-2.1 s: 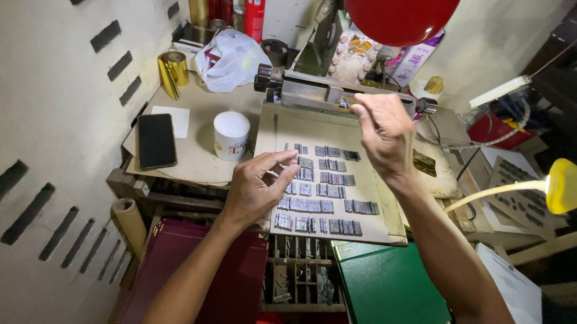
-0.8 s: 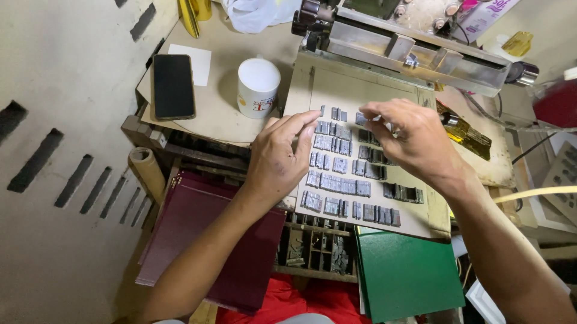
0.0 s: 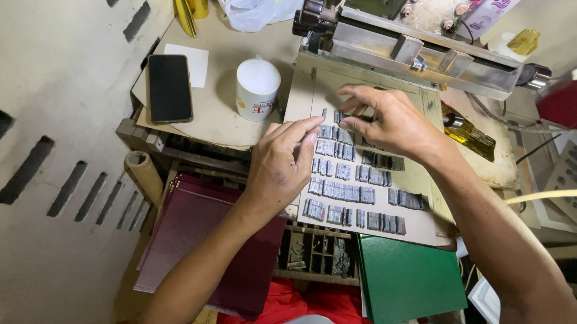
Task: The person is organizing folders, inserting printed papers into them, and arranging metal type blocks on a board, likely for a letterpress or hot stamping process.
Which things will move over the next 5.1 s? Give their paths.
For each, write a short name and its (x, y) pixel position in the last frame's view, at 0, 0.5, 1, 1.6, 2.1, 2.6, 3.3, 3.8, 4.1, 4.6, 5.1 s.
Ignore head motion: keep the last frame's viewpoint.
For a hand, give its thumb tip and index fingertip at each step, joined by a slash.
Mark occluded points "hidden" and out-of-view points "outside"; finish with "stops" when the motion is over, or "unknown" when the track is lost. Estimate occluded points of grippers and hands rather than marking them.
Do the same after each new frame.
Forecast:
small metal type piece: (344, 117) (349, 118) (359, 124) (350, 123) (435, 70) (448, 65) (432, 117) (428, 68) (427, 66) (439, 67) (439, 67)
left hand: (310, 134)/(324, 118) (319, 138)/(334, 121) (344, 141)/(353, 133) (335, 139)/(347, 134) (334, 140)/(344, 136) (336, 140)/(346, 136) (374, 166)/(390, 124) (345, 143)/(348, 113) (350, 146)/(352, 115) (347, 152)/(349, 119) (350, 151)/(350, 122)
right hand: (347, 124)/(337, 93) (358, 127)/(350, 95) (370, 127)/(358, 119) (357, 127)/(354, 125) (443, 70)/(447, 56) (461, 66)/(450, 58) (444, 123)/(440, 119) (437, 68)/(433, 65) (435, 69)/(429, 67) outside outside/(559, 56)

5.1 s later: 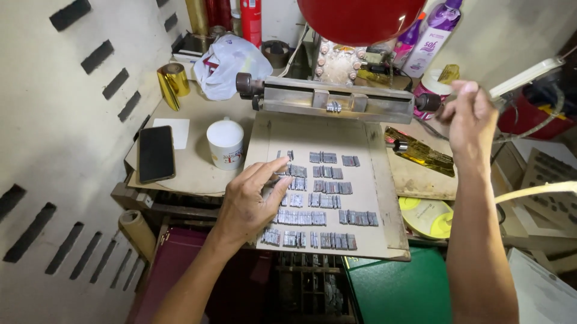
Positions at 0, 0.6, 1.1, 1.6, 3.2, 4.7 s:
left hand: (290, 182)/(286, 158) (288, 184)/(287, 159) (289, 185)/(287, 160) (288, 185)/(287, 161) (270, 174)/(271, 168) (164, 286)/(135, 287)
right hand: (471, 83)/(448, 85) (455, 86)/(435, 88) (453, 91)/(445, 77) (469, 82)/(445, 85) (548, 219)/(536, 223) (379, 288)/(374, 288)

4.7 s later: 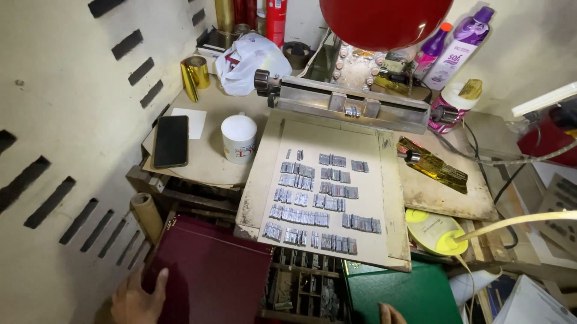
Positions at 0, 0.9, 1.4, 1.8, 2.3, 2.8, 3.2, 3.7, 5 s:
stack of green folders: (404, 297) (404, 297) (404, 297) (404, 297) (404, 297) (404, 297) (399, 314) outside outside
right hand: (377, 299)/(373, 298) (392, 299)/(397, 291) (397, 304)/(401, 297) (403, 305)/(404, 300) (392, 301)/(389, 296) (402, 321)/(408, 313) outside outside outside

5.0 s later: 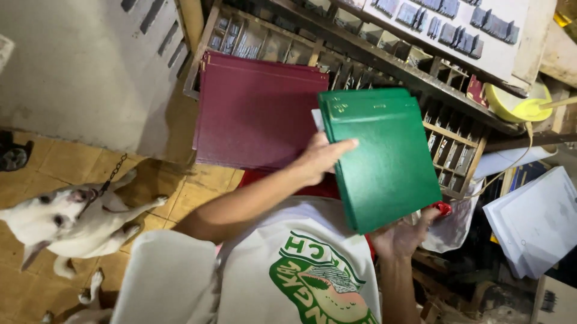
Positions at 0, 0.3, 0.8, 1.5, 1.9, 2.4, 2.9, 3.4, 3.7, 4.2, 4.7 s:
stack of green folders: (380, 157) (308, 135) (277, 30) (289, 16) outside stops
white printed sheet: (318, 120) (402, 142) (389, 161) (309, 154) (294, 94) (270, 95) (273, 100) (267, 99) stops
left hand: (357, 143)/(351, 143) (260, 119)/(247, 118) (242, 40)/(235, 37) outside (286, 90)/(290, 78) (286, 116)/(285, 99) (305, 119)/(310, 105) (347, 138)/(354, 128) (346, 136)/(352, 131) (346, 137)/(354, 129) (335, 138)/(341, 132)
right hand: (427, 200)/(398, 175) (382, 177)/(380, 178) (399, 197)/(398, 196) (356, 186)/(352, 179) (325, 139)/(324, 131) (400, 164)/(398, 164) (395, 153)/(393, 158) (400, 153)/(394, 156) (398, 155)/(393, 159) (398, 166)/(393, 169) (384, 162)/(379, 160)

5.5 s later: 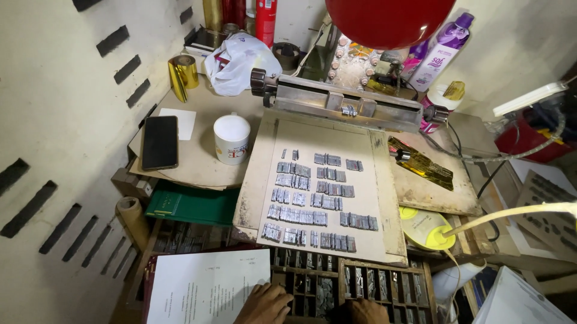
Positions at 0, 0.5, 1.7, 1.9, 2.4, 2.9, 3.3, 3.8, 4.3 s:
thin metal type piece: hidden hidden (356, 314) (352, 313) (352, 317) (353, 318) (354, 312) (376, 127) (365, 116)
left hand: (287, 309)/(292, 298) (292, 312)/(297, 304) (341, 299)/(348, 294) (342, 301)/(346, 295) (348, 306)/(351, 298) (346, 303)/(352, 300) (333, 313)/(343, 305) (255, 276)/(260, 266) (249, 278)/(252, 269)
right hand: (354, 315)/(351, 304) (352, 318)/(351, 304) (363, 302)/(364, 293) (352, 307)/(353, 299) (351, 309)/(353, 304) (353, 309)/(355, 302) outside/(350, 316) (371, 133)/(369, 131) (350, 116)/(349, 116)

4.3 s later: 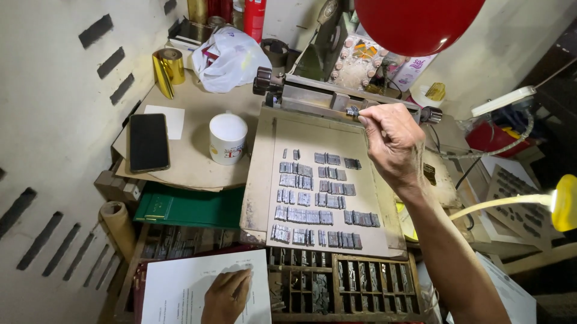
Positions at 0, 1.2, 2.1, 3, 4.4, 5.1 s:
thin metal type piece: (359, 114) (346, 111) hidden hidden hidden hidden
left hand: (248, 279)/(250, 270) (248, 278)/(250, 268) (259, 272)/(260, 264) (256, 268)/(255, 278) (256, 269)/(259, 283) (304, 291)/(310, 281)
right hand: (361, 116)/(360, 115) (401, 300)/(400, 297) (366, 306)/(366, 308) (374, 311)/(374, 309) (364, 304)/(362, 308) (370, 293)/(368, 296)

